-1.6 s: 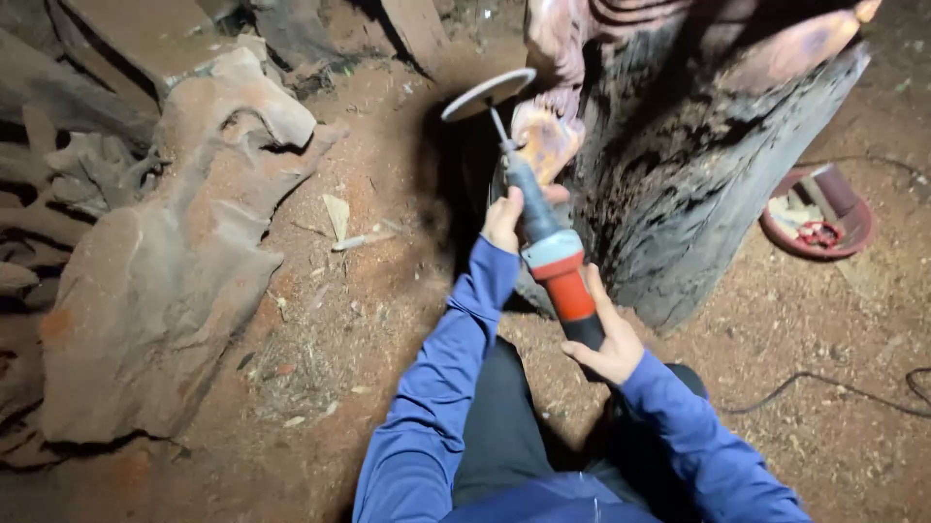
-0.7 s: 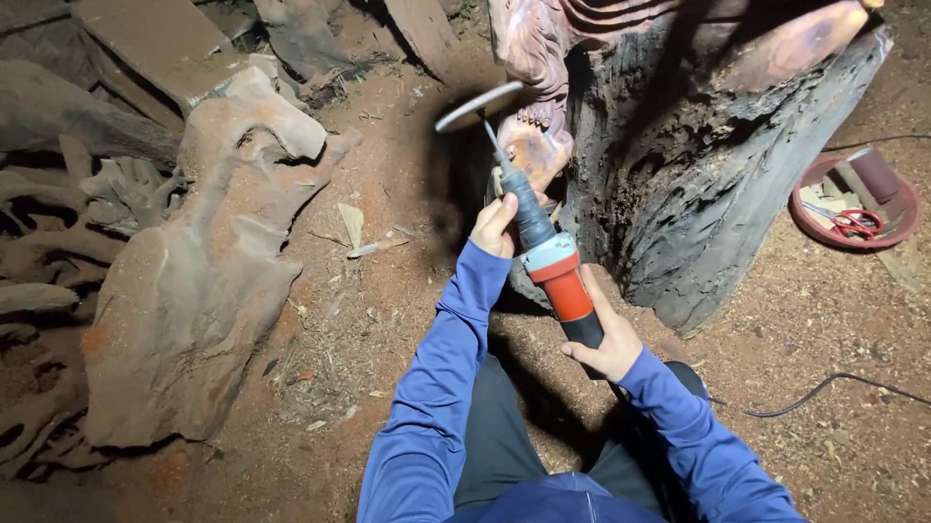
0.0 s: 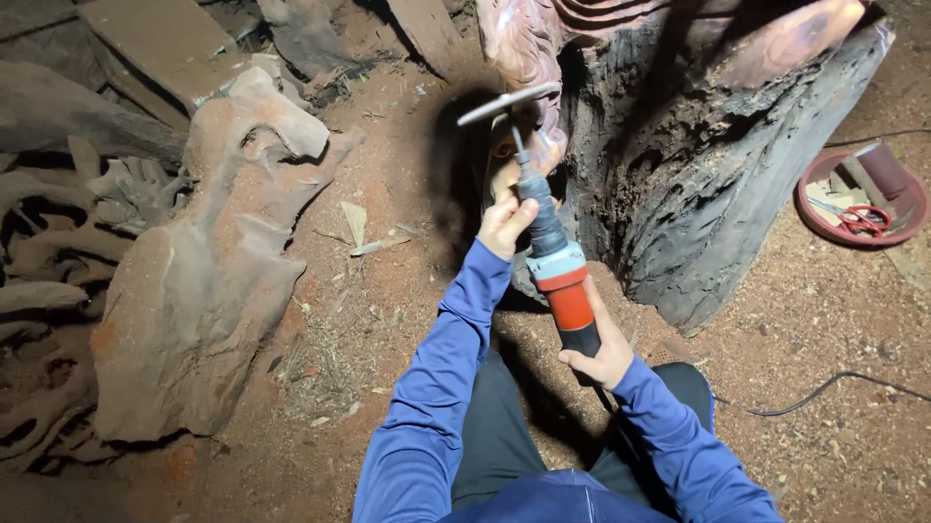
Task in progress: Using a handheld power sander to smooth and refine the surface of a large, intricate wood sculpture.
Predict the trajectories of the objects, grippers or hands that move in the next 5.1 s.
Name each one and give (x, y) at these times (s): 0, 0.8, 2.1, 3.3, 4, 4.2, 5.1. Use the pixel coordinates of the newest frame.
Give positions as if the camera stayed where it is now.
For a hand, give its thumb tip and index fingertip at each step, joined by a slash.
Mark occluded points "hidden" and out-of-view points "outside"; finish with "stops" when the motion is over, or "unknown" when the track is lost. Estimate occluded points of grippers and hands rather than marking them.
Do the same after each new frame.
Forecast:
red and black power sander with disc: (557, 267) (599, 310) (625, 325) (605, 349) (606, 344) (595, 344) (599, 350)
left hand: (544, 204)/(536, 225) (589, 247)/(572, 209) (572, 265)/(604, 255) (553, 278)/(570, 277) (547, 281)/(564, 281) (535, 285)/(554, 286) (540, 297)/(563, 301)
right hand: (559, 352)/(590, 273) (595, 394)/(628, 322) (666, 429)/(669, 328) (688, 490)/(695, 415) (700, 482)/(701, 409) (686, 472)/(683, 400) (692, 474)/(686, 403)

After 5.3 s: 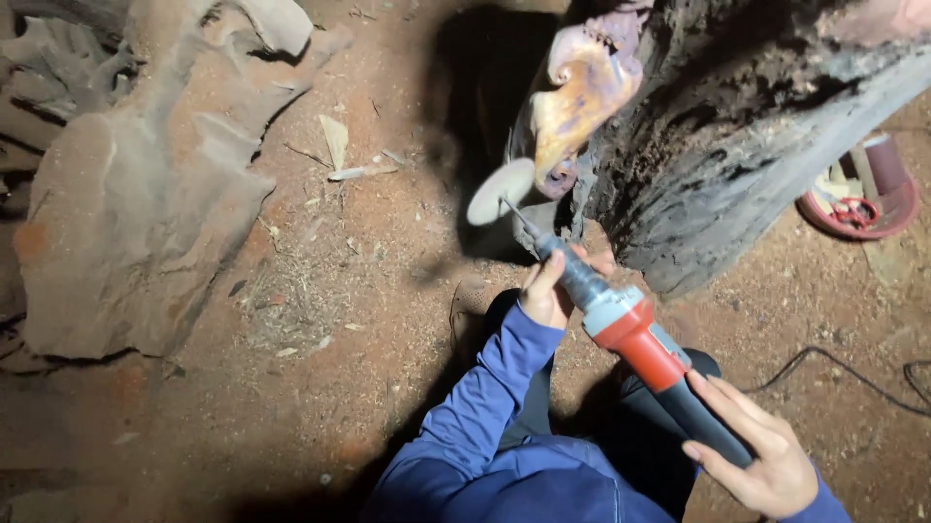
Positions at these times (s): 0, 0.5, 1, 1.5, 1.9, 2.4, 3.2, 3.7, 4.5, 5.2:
red and black power sander with disc: (615, 315) (607, 295) (596, 282) (644, 303) (639, 304) (623, 310) (611, 318) (621, 324) (623, 342) (616, 315)
left hand: (560, 251)/(584, 256) (561, 228)/(587, 238) (549, 216)/(573, 222) (603, 225)/(626, 233) (607, 226)/(625, 237) (613, 237)/(635, 240) (586, 252)/(593, 257) (585, 262)/(594, 266) (589, 280)/(600, 271) (585, 251)/(593, 255)
right hand: (691, 447)/(700, 380) (671, 431)/(683, 364) (652, 409)/(666, 346) (692, 450)/(724, 381) (682, 443)/(710, 378) (652, 440)/(681, 379) (658, 441)/(673, 379) (681, 446)/(692, 384) (682, 462)/(693, 400) (667, 430)/(679, 371)

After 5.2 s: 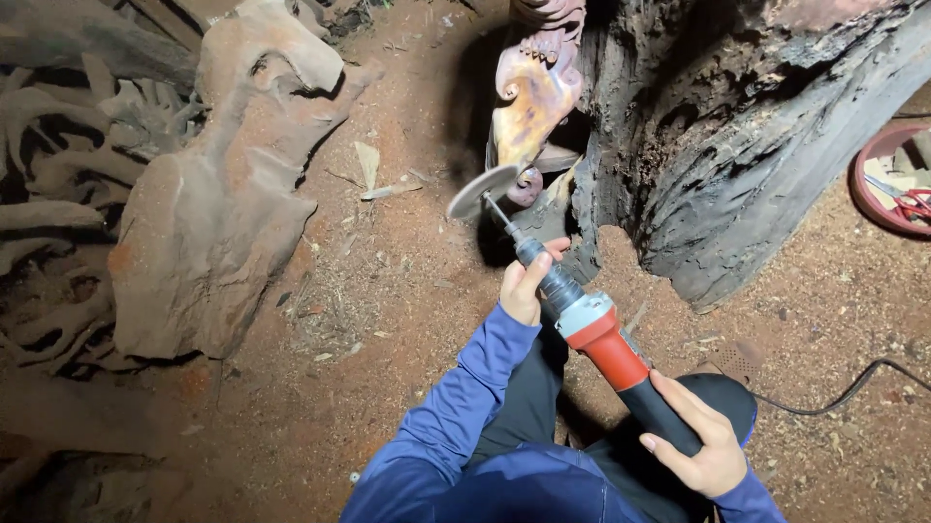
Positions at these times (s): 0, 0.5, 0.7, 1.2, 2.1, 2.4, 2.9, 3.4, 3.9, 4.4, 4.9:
red and black power sander with disc: (586, 318) (588, 320) (593, 319) (600, 319) (592, 333) (594, 335) (593, 338) (594, 331) (586, 328) stops
left hand: (547, 256)/(560, 259) (550, 257)/(562, 260) (558, 253)/(571, 257) (576, 247)/(589, 241) (561, 267)/(573, 268) (559, 272)/(571, 279) (556, 276)/(569, 283) (551, 273)/(566, 279) (539, 270)/(557, 273) (525, 263)/(549, 267) (528, 266)/(557, 261)

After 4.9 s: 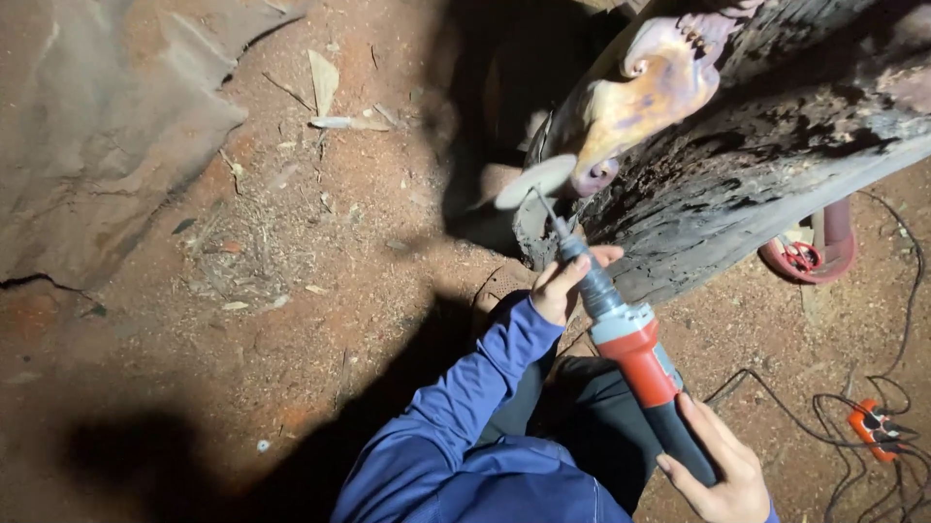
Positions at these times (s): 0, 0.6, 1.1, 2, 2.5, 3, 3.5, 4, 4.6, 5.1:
red and black power sander with disc: (624, 328) (623, 328) (604, 302) (612, 308) (609, 282) (606, 276) (632, 276) (625, 254) (644, 233) (653, 269)
left hand: (589, 262)/(608, 260) (586, 257)/(605, 267) (574, 229)/(599, 235) (583, 235)/(603, 242) (586, 201)/(614, 198) (583, 198)/(605, 200) (621, 194)/(635, 205) (607, 165)/(629, 164) (638, 140)/(651, 156) (656, 180)/(663, 195)
right hand: (664, 459)/(685, 401) (659, 466)/(685, 405) (635, 433)/(658, 373) (641, 443)/(666, 384) (624, 421)/(658, 362) (618, 413)/(652, 354) (633, 414)/(671, 357) (637, 391)/(670, 328) (638, 376)/(682, 318) (642, 408)/(688, 354)

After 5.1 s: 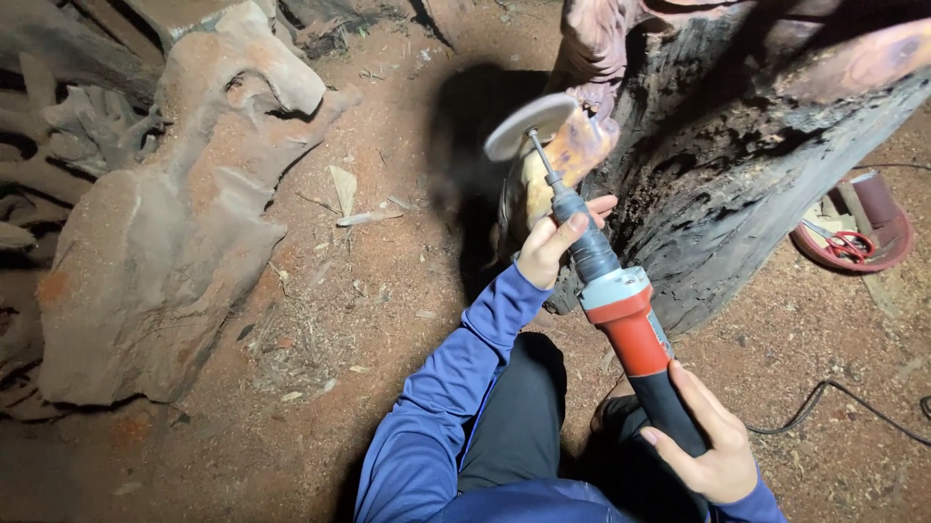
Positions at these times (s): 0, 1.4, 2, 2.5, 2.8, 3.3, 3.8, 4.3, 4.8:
red and black power sander with disc: (615, 293) (655, 323) (617, 353) (661, 334) (667, 338) (656, 344) (655, 328) (664, 321) (663, 321)
left hand: (584, 217)/(603, 226) (629, 244)/(640, 248) (576, 290)/(582, 278) (626, 262)/(629, 253) (628, 264)/(632, 258) (620, 268)/(626, 263) (631, 251)/(638, 248) (644, 241)/(652, 237) (643, 242)/(651, 238)
right hand: (649, 434)/(678, 370) (691, 466)/(716, 396) (685, 494)/(685, 415) (719, 478)/(736, 400) (728, 484)/(747, 406) (708, 493)/(735, 417) (692, 475)/(726, 404) (697, 467)/(732, 398) (692, 465)/(728, 400)

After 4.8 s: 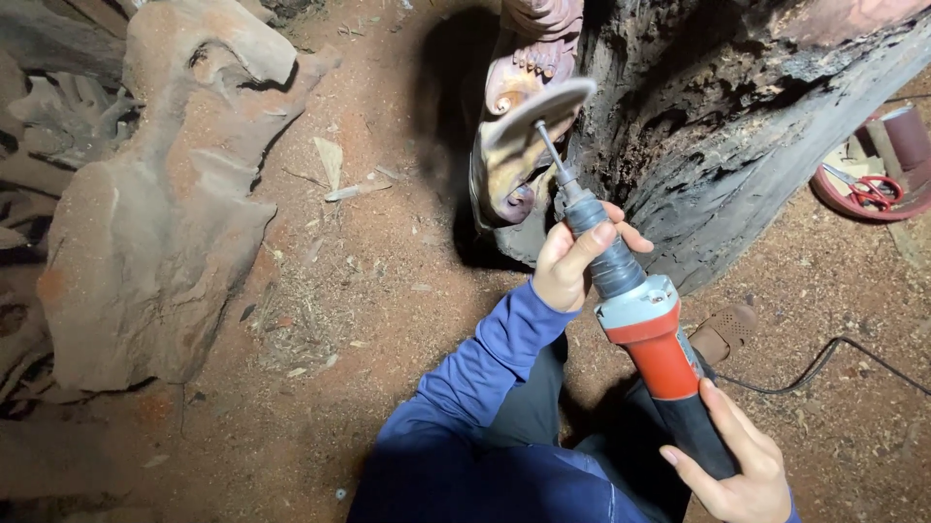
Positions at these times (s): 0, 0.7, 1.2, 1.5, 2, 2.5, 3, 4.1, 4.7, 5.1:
red and black power sander with disc: (637, 308) (597, 314) (608, 303) (568, 307) (590, 317) (585, 324) (559, 281) (558, 299) (576, 339) (596, 350)
left hand: (609, 227)/(621, 219) (543, 242)/(559, 231) (569, 227)/(579, 222) (526, 238)/(540, 237) (551, 249)/(565, 245) (539, 257)/(562, 267) (516, 210)/(533, 214) (524, 238)/(543, 248) (538, 291)/(563, 302) (545, 303)/(568, 315)
right hand: (669, 452)/(709, 386) (660, 457)/(685, 389) (655, 445)/(680, 379) (630, 441)/(645, 375) (630, 452)/(655, 392) (637, 458)/(652, 393) (618, 416)/(625, 352) (613, 437)/(622, 362) (635, 475)/(636, 391) (677, 484)/(674, 413)

